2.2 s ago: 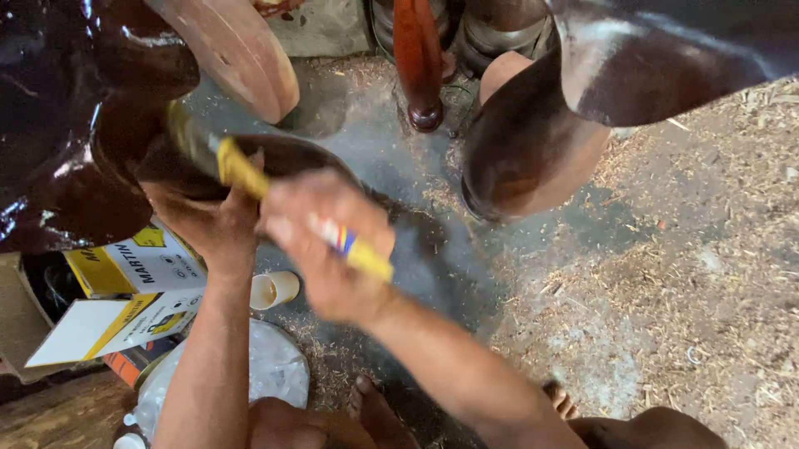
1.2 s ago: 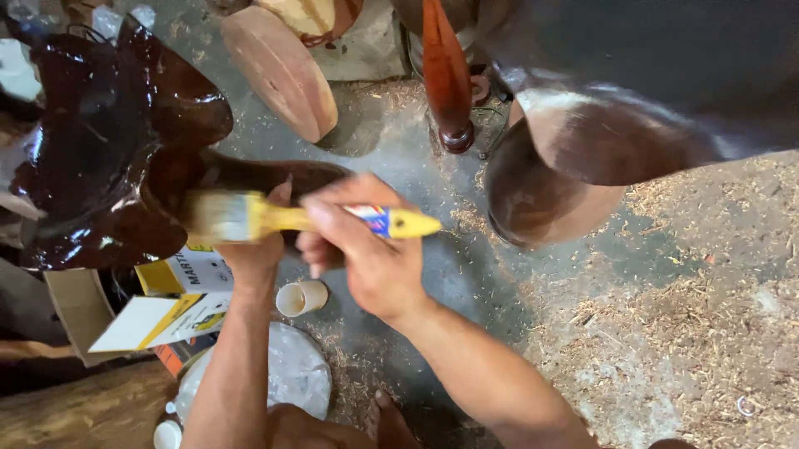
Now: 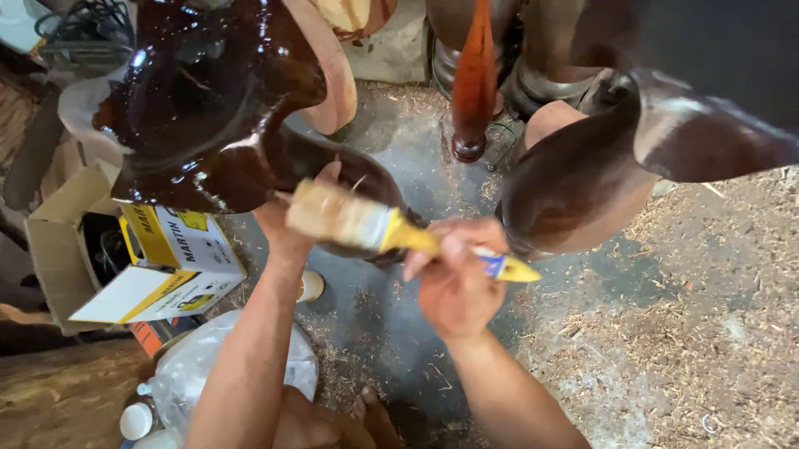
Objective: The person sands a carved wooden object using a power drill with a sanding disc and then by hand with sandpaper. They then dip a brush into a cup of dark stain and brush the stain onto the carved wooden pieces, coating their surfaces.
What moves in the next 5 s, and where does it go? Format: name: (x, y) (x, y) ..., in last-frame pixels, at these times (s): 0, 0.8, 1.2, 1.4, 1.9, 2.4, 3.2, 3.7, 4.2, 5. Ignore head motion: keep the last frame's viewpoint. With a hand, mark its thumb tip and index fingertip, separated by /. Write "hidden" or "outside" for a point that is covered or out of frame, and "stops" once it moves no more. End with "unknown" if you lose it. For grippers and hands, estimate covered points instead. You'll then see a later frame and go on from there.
yellow-handled paintbrush: (409, 236) (351, 331) (371, 236) (297, 343) (412, 206) (372, 268) (369, 244) (367, 264) (361, 254) (332, 238)
dark wooden vase with wavy flared rim: (256, 143) (265, 150) (250, 152) (255, 148) (240, 172) (278, 148) (268, 156) (273, 151) (272, 149) (273, 157)
left hand: (332, 172)/(303, 153) (349, 165)/(315, 144) (342, 185)/(306, 125) (347, 183)/(323, 140) (335, 162)/(304, 139) (363, 147)/(334, 123) (360, 158)/(331, 137) (357, 163)/(340, 155) (349, 166)/(302, 129) (347, 169)/(284, 146)
right hand: (456, 244)/(456, 239) (361, 376)/(380, 368) (376, 308)/(405, 294) (292, 375)/(307, 386) (446, 249)/(455, 218) (394, 336)/(393, 304) (386, 285)/(359, 279) (375, 293)/(348, 290) (373, 288)/(361, 294) (329, 286)/(331, 278)

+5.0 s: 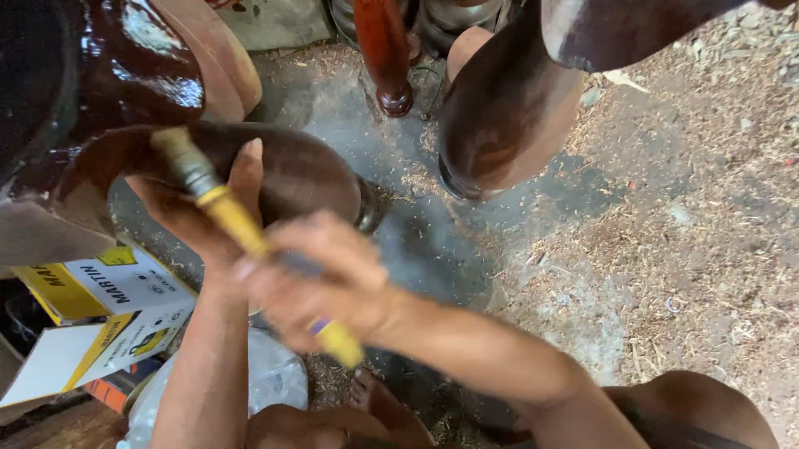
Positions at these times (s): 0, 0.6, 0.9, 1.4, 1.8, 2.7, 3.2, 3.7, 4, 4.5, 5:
yellow-handled paintbrush: (247, 234) (307, 133) (279, 192) (336, 212) (258, 378) hidden hidden hidden outside outside outside
dark wooden vase with wavy flared rim: (137, 156) (151, 144) (117, 147) (128, 134) (140, 148) stops
white paper cup of stain: (134, 366) (134, 366) (134, 366) (134, 366) (134, 366) (224, 321) (239, 302) (245, 301) (147, 370) (134, 430) (145, 424)
left hand: (255, 150)/(168, 141) (243, 141)/(168, 128) (233, 158)/(165, 154) (271, 166)/(247, 146) (195, 289)/(150, 264) (295, 285)/(242, 290) (315, 326)/(273, 326) (316, 292)/(282, 290) (292, 302)/(241, 285) (276, 366)/(177, 330) (269, 376)/(159, 338)
right hand: (264, 288)/(256, 281) (343, 159)/(341, 149) (318, 234)/(305, 217) (421, 230)/(418, 214) (301, 424)/(262, 421) unknown

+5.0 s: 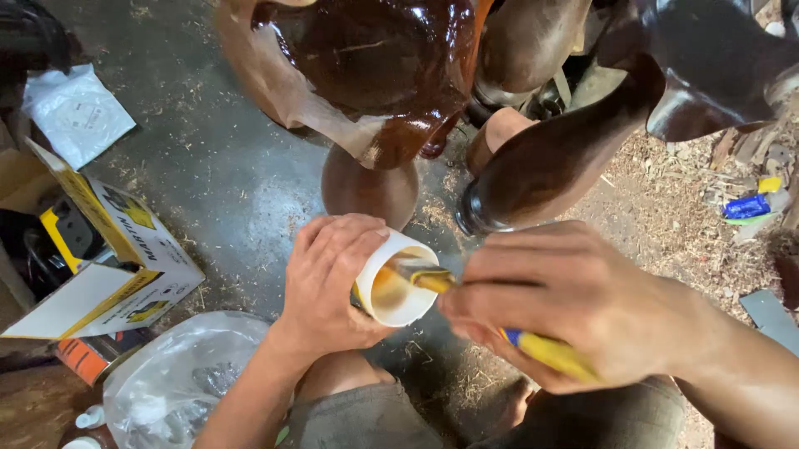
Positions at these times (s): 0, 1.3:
yellow-handled paintbrush: (474, 309) outside
white paper cup of stain: (396, 281) (300, 267)
left hand: (415, 295)/(382, 237) (324, 277)/(290, 252)
right hand: (462, 333)/(455, 311) outside

